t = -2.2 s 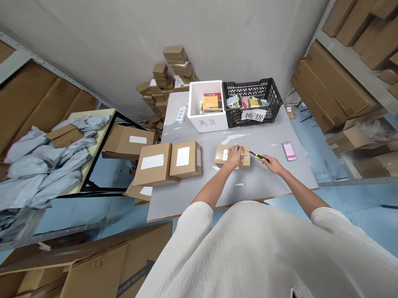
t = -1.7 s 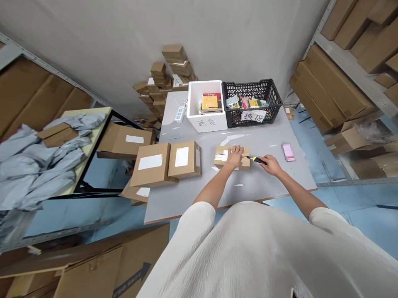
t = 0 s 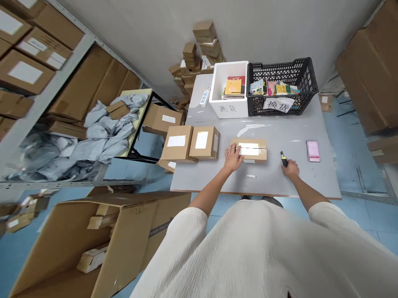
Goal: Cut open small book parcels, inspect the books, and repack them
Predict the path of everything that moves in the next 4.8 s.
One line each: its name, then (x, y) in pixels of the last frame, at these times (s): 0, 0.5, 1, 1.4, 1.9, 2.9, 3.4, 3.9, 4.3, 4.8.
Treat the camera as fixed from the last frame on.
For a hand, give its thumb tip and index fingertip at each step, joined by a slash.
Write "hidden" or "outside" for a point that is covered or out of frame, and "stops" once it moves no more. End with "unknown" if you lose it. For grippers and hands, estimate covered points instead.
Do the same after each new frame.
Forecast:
small cardboard parcel box: (249, 150) (250, 150) (256, 151) (257, 155) (256, 153) stops
black and yellow utility knife: (284, 160) (279, 170) stops
white foam wrapping sheet: hidden hidden hidden (256, 151) (256, 151) (256, 151) (256, 151) (250, 150) (263, 146) (259, 148)
left hand: (242, 156)/(241, 147) (242, 159)/(237, 144) (240, 147)/(239, 139) (243, 162)/(242, 144) (243, 164)/(240, 143) (241, 161)/(241, 143) (243, 163)/(246, 137) stops
right hand: (283, 166)/(286, 163) (269, 157)/(267, 150) (278, 148)/(275, 154) (273, 160)/(272, 152) (273, 150)/(275, 139) (275, 146)/(274, 142) (284, 151)/(287, 143) (255, 151)/(252, 149) (248, 151)/(247, 151) (249, 155)/(249, 156)

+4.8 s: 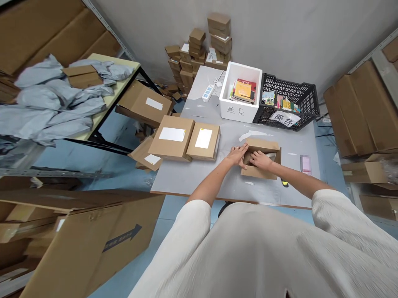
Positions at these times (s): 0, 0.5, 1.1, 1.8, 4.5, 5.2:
small cardboard parcel box: (261, 160) (260, 163) (257, 155) (245, 138) (245, 128) (245, 128)
small green and cream book: hidden (263, 155) (313, 136) (272, 168) (261, 178) (257, 178)
white foam wrapping sheet: (264, 157) (264, 157) (296, 134) (270, 163) (262, 168) (258, 168)
left hand: (248, 169)/(249, 144) (247, 170)/(249, 145) (246, 167)/(240, 158) (242, 154)/(235, 144) (248, 171)/(244, 165) (246, 179)/(245, 172)
right hand: (253, 162)/(251, 163) (275, 156)/(269, 152) (314, 146)/(319, 139) (282, 171)/(286, 169) (270, 171)/(270, 168) (264, 173)/(264, 165)

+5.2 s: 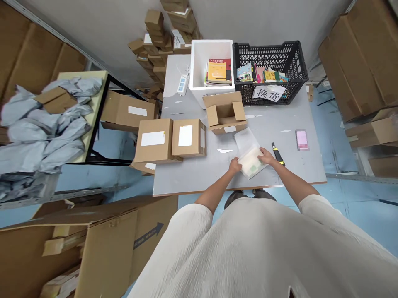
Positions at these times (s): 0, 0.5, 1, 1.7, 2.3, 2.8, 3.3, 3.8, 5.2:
small green and cream book: (252, 163) (254, 162) (246, 159) (241, 158) (240, 157) (240, 158) (241, 156) (268, 153) (255, 150)
white foam wrapping sheet: (249, 153) (249, 152) (237, 157) (230, 155) (251, 155) (249, 153) (249, 153) (245, 153) (238, 152)
left hand: (241, 166)/(239, 159) (248, 159)/(247, 147) (238, 163)/(237, 156) (248, 149)/(250, 149) (231, 157)/(233, 153) unknown
right hand: (258, 157)/(258, 149) (263, 165)/(267, 161) (252, 159)/(253, 151) (254, 155)/(255, 150) (272, 149)/(271, 141) (248, 161)/(249, 159) (246, 155)/(250, 153) (272, 152)/(276, 152) (256, 150)/(258, 147)

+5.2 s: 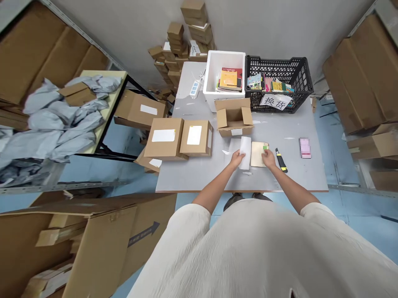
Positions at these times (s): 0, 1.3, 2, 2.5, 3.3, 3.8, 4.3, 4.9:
white foam wrapping sheet: (244, 153) (246, 150) (248, 148) (243, 129) (231, 113) (235, 118) stops
left hand: (246, 153)/(245, 153) (248, 152)/(247, 149) (243, 147)/(243, 137) (235, 130)/(236, 129) (231, 123)/(234, 116) (231, 125)/(231, 122) (237, 126)/(235, 128) (253, 148)/(256, 145)
right hand: (260, 154)/(262, 152) (248, 152)/(251, 152) (251, 150)/(251, 147) (253, 136)/(248, 134) (239, 123)/(236, 121) (245, 123)/(241, 121) (256, 129)/(251, 127) (266, 145)/(262, 143)

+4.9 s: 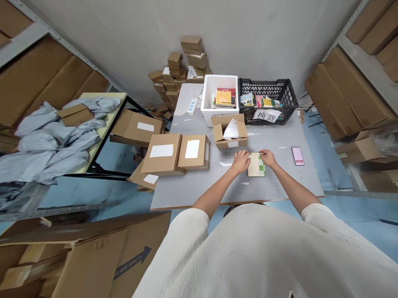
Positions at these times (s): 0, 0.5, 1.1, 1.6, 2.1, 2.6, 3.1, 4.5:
small green and cream book: (256, 165) (256, 164) (250, 164) (247, 166) (256, 162) (254, 158) (253, 164) (252, 166)
left hand: (249, 158)/(252, 155) (254, 176)/(253, 168) (251, 163)/(249, 165) (243, 164)/(242, 166) (251, 164)/(248, 165) (254, 158)/(253, 160) (249, 161)/(249, 159) (248, 162)/(245, 160)
right hand: (262, 155)/(258, 153) (260, 170)/(261, 167) (250, 170)/(253, 168) (253, 168)/(255, 166) (261, 163)/(264, 163) (253, 170)/(252, 165) (258, 166)/(259, 166) (257, 173)/(258, 172)

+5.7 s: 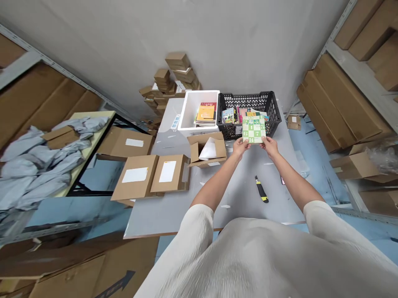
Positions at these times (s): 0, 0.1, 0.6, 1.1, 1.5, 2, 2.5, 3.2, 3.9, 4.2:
small cardboard parcel box: (208, 150) (208, 150) (208, 150) (208, 150) (209, 150) (212, 150) (215, 154) (218, 154) (129, 166) (89, 183)
small green and cream book: (254, 129) (254, 129) (253, 117) stops
white foam wrapping sheet: (208, 150) (208, 150) (208, 150) (208, 150) (208, 150) (209, 151) (211, 152) (213, 155) (109, 173) (59, 192)
left hand: (250, 137)/(246, 137) (250, 134)/(247, 135) (248, 134)/(243, 131) (242, 147)/(240, 144) (218, 162)/(218, 157) (198, 168)/(192, 158) (200, 163)/(196, 160) (199, 170)/(197, 164) (96, 201)/(88, 196) (51, 223)/(44, 220)
right hand: (260, 135)/(261, 138) (259, 132)/(261, 136) (260, 132)/(263, 131) (255, 147)/(254, 146) (238, 158)/(237, 155) (227, 164)/(228, 153) (227, 160)/(231, 158) (234, 164)/(234, 159) (146, 174)/(152, 162) unknown

